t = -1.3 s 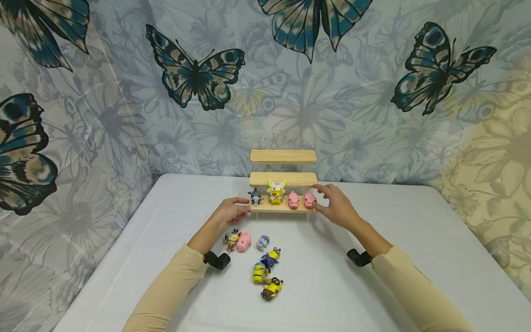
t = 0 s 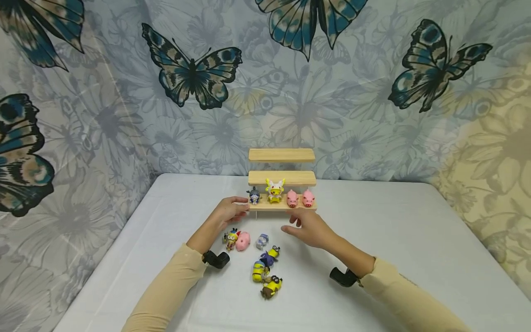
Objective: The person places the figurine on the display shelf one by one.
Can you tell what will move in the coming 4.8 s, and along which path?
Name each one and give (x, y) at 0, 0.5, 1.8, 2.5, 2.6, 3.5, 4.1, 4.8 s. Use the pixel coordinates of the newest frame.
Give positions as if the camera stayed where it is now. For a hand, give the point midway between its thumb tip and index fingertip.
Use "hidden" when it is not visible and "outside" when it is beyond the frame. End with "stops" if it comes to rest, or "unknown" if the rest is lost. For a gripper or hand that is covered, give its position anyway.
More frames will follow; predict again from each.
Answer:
yellow minion figurine in purple cape: (270, 256) (270, 256) (268, 258) (273, 250) (275, 246) (288, 206) (286, 182) (268, 167)
right hand: (291, 222) (279, 247) (274, 253) (278, 247) (279, 244) (291, 204) (290, 180) (271, 164)

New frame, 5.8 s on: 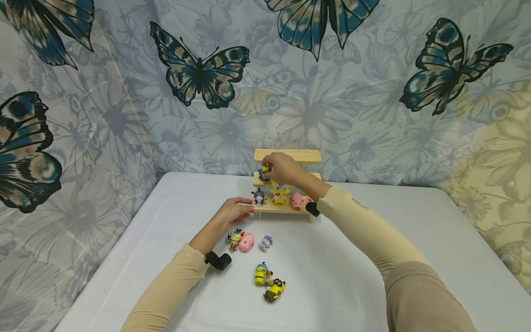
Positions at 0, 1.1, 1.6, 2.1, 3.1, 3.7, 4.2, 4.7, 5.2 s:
small lavender figurine: (265, 243) (265, 243) (265, 243) (265, 243) (267, 243) (267, 243) (270, 238) (272, 232) (274, 218)
right hand: (269, 171) (278, 173) (275, 207) (274, 237) (274, 246) (275, 246) (277, 241) (279, 234) (281, 220)

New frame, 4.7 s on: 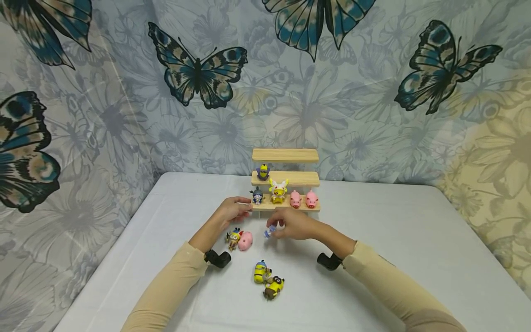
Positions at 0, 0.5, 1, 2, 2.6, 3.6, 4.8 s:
small lavender figurine: (270, 231) (273, 217) (279, 201) (291, 175) (290, 169) (284, 171) (283, 172)
right hand: (277, 232) (279, 219) (286, 203) (296, 176) (294, 170) (288, 175) (281, 192)

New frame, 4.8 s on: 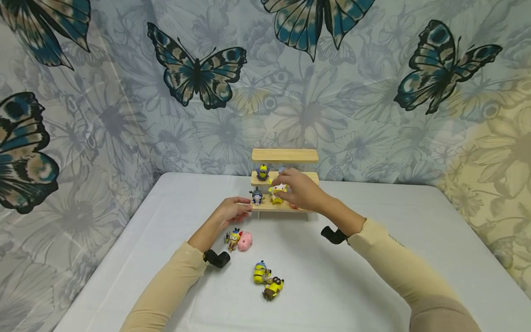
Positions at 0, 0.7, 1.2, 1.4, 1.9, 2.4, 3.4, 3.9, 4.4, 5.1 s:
yellow minion figurine with blue trim: (261, 273) (261, 273) (261, 273) (261, 273) (260, 271) (262, 255) (268, 229) (275, 213) (279, 203) (283, 195)
right hand: (281, 192) (267, 242) (267, 267) (268, 271) (266, 277) (267, 261) (271, 232) (279, 214) (284, 205) (288, 198)

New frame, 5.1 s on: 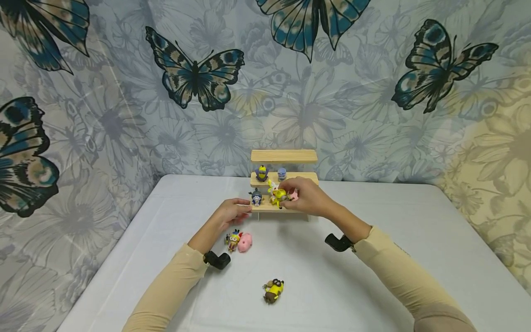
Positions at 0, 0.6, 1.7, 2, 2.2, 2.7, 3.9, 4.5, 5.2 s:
yellow minion figurine with blue trim: (281, 196) (287, 186) (299, 173) stops
right hand: (287, 199) (290, 190) (304, 175) (306, 173) (307, 173) (307, 173) (322, 161) (296, 202) (281, 263)

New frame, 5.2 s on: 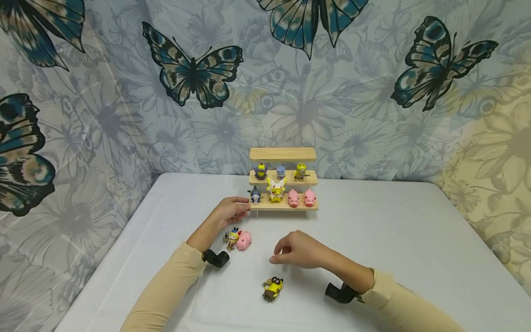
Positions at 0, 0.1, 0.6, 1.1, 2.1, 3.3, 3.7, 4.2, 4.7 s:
yellow minion figurine in brown outfit: (272, 289) (272, 289) (271, 291) (268, 291) (263, 304) (274, 248) (278, 234) (285, 217) (289, 197)
right hand: (280, 262) (280, 270) (279, 286) (274, 288) (268, 305) (280, 248) (285, 234) (292, 217) (295, 196)

